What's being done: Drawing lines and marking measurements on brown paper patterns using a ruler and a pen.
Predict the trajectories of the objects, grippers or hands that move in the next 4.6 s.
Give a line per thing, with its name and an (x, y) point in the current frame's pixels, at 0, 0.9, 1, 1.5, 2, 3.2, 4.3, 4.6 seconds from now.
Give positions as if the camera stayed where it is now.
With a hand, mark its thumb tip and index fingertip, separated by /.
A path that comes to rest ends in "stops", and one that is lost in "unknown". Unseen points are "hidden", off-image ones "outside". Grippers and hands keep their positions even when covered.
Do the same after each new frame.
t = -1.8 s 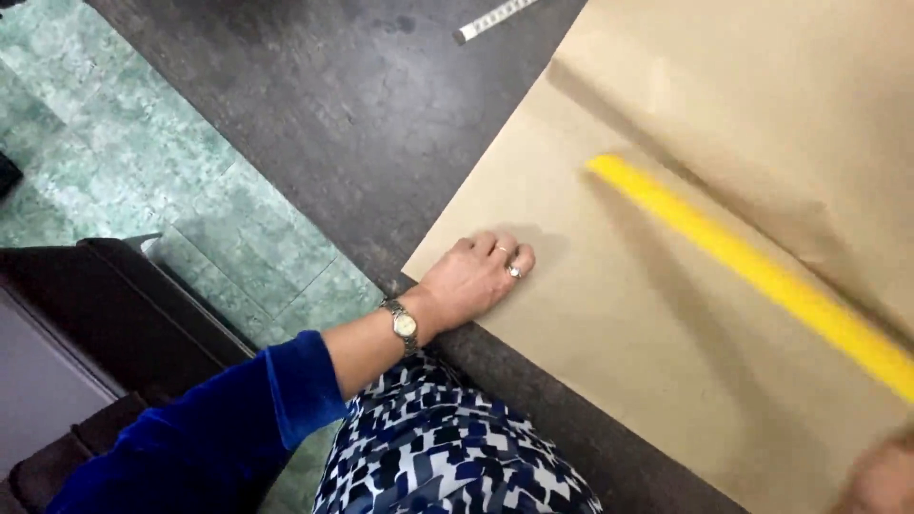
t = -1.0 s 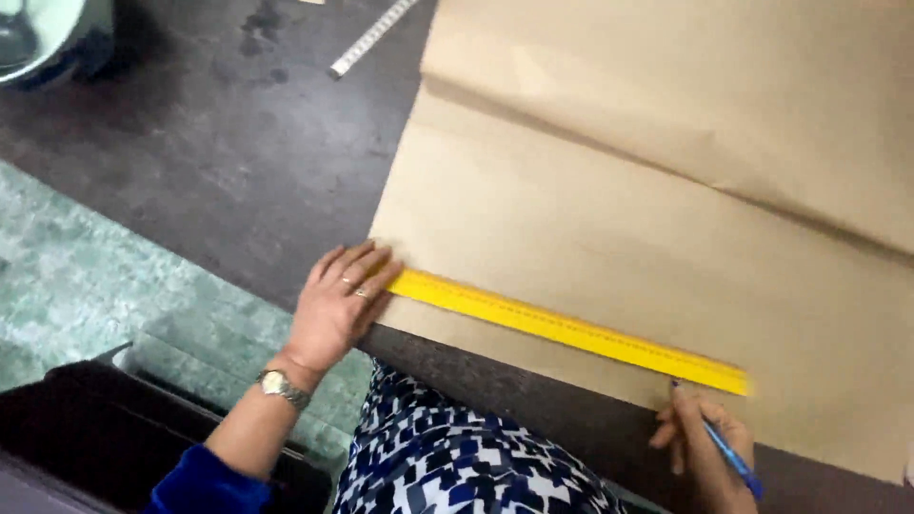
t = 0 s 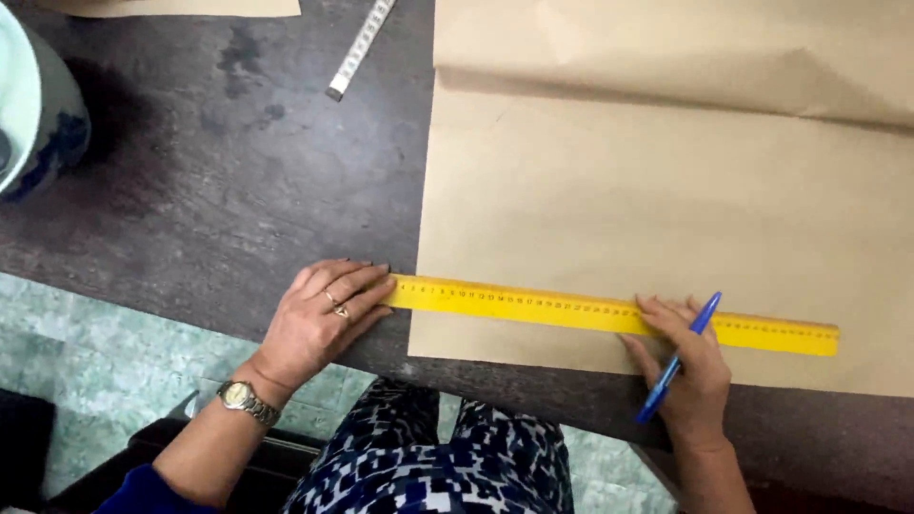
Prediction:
yellow ruler: (593, 311) (599, 306) (598, 302) (599, 299) stops
blue ballpoint pen: (678, 358) (687, 347) (689, 347) (693, 347) stops
left hand: (388, 305)/(394, 280) (424, 316)/(420, 293) (416, 304)/(420, 282) (399, 292)/(423, 276) (402, 290)/(424, 274) (406, 294)/(428, 274) (406, 294)/(429, 273) (436, 324)/(439, 279)
right hand: (625, 340)/(643, 315) (624, 332)/(646, 311) (628, 331)/(649, 314) (635, 327)/(654, 310) stops

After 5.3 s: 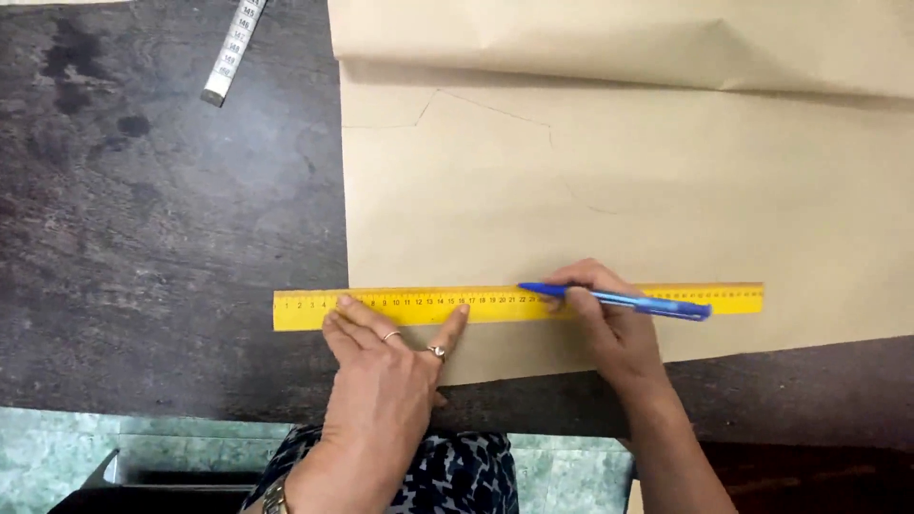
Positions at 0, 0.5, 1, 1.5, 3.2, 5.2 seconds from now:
yellow ruler: (526, 304) (521, 300) (528, 303) (510, 304) (531, 306) (622, 321)
blue ballpoint pen: (614, 298) (591, 290) (418, 267) (548, 300) (619, 322) outside
left hand: (445, 402)/(467, 307) (451, 408)/(469, 305) (451, 349)/(384, 306) (426, 352)/(470, 309) (397, 315)/(419, 297) (531, 336)/(533, 290)
right hand: (573, 287)/(544, 284) (536, 284)/(526, 285) (368, 278)/(366, 282) (507, 283)/(492, 262) (561, 322)/(582, 282) outside

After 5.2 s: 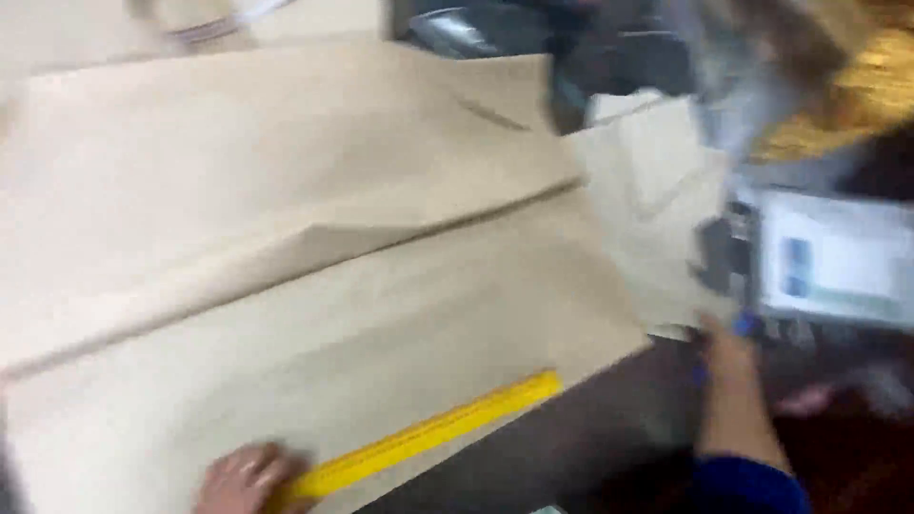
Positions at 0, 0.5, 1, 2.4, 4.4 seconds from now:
yellow ruler: (397, 448) (380, 479) (386, 436) stops
blue ballpoint pen: (725, 343) hidden hidden (427, 365) (448, 357)
cardboard bodice pattern template: (657, 214) (581, 271) (446, 373) (193, 483) (196, 470)
left hand: (310, 503)/(303, 457) (327, 503)/(314, 489) (119, 485)/(254, 421) (213, 415)/(136, 381) (207, 416)/(134, 379)

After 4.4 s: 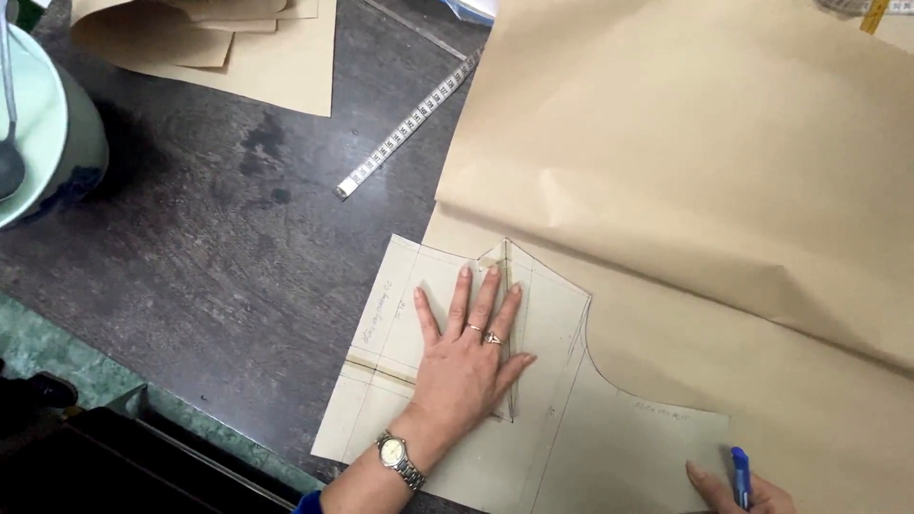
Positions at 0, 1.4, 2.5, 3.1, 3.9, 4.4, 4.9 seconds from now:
blue ballpoint pen: (743, 481) (725, 482) (793, 489) (562, 271) (539, 270) stops
cardboard bodice pattern template: (521, 411) (501, 416) (513, 417) (497, 412) (505, 407) stops
left hand: (535, 359)/(518, 287) (542, 352)/(570, 292) (546, 350)/(571, 293) (551, 346)/(547, 291) (421, 267)/(373, 230) (410, 262)/(383, 250) (394, 244)/(382, 257)
right hand: (687, 461)/(710, 470) (676, 459)/(701, 499) (757, 465)/(771, 508) (540, 261)/(521, 250) (493, 289)/(499, 261) stops

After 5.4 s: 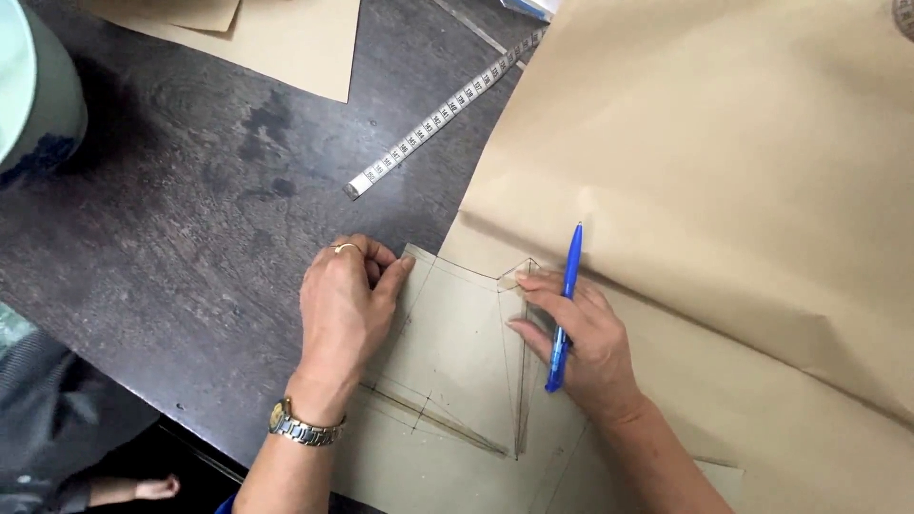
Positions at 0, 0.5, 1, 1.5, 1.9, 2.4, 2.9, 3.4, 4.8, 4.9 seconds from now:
blue ballpoint pen: (566, 307) (565, 306) (565, 304) (571, 308) (701, 408) (641, 390) (640, 387) (670, 356) (708, 375) (680, 347)
left hand: (406, 262)/(393, 271) (407, 256)/(394, 270) (406, 259)/(393, 271) (495, 351)/(522, 303) (512, 348)/(544, 305) (521, 353)/(552, 309) (536, 355)/(554, 306) (563, 376)/(577, 316) (560, 377)/(563, 309) (559, 374)/(558, 306)
right hand: (510, 321)/(521, 297) (510, 321)/(522, 297) (511, 318)/(523, 295) (532, 315)/(537, 300) (665, 384)/(664, 371) (609, 377)/(609, 375) (604, 379)/(606, 370) (623, 345)/(639, 336) (695, 355)/(667, 306) (699, 349)/(630, 290)

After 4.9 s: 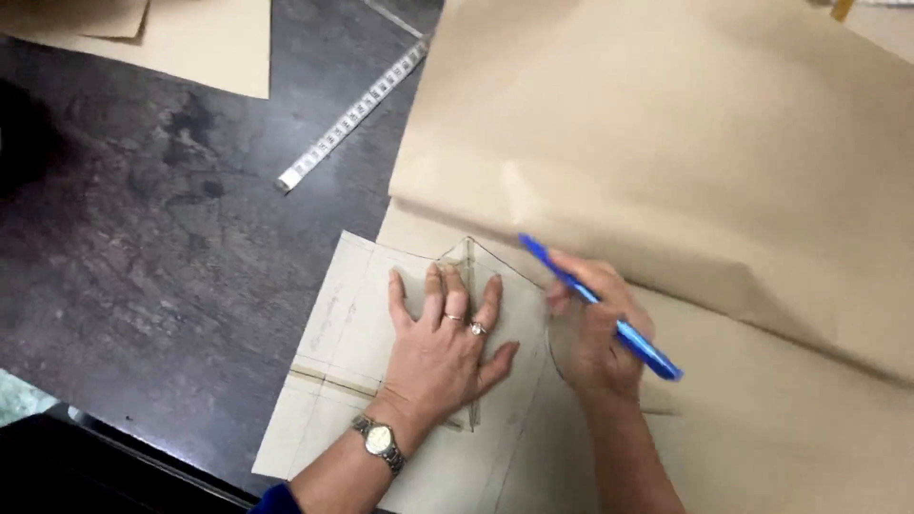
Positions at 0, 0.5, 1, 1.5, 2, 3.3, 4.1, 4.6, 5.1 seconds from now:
blue ballpoint pen: (600, 306) (519, 245) (515, 245) (514, 245) (554, 248) (547, 247) (578, 280) stops
right hand: (611, 304)/(556, 258) (473, 250)/(469, 248) (470, 251)/(464, 250) (470, 250)/(463, 248) (508, 240)/(503, 240) (503, 239)/(497, 238) (531, 269)/(530, 267) stops

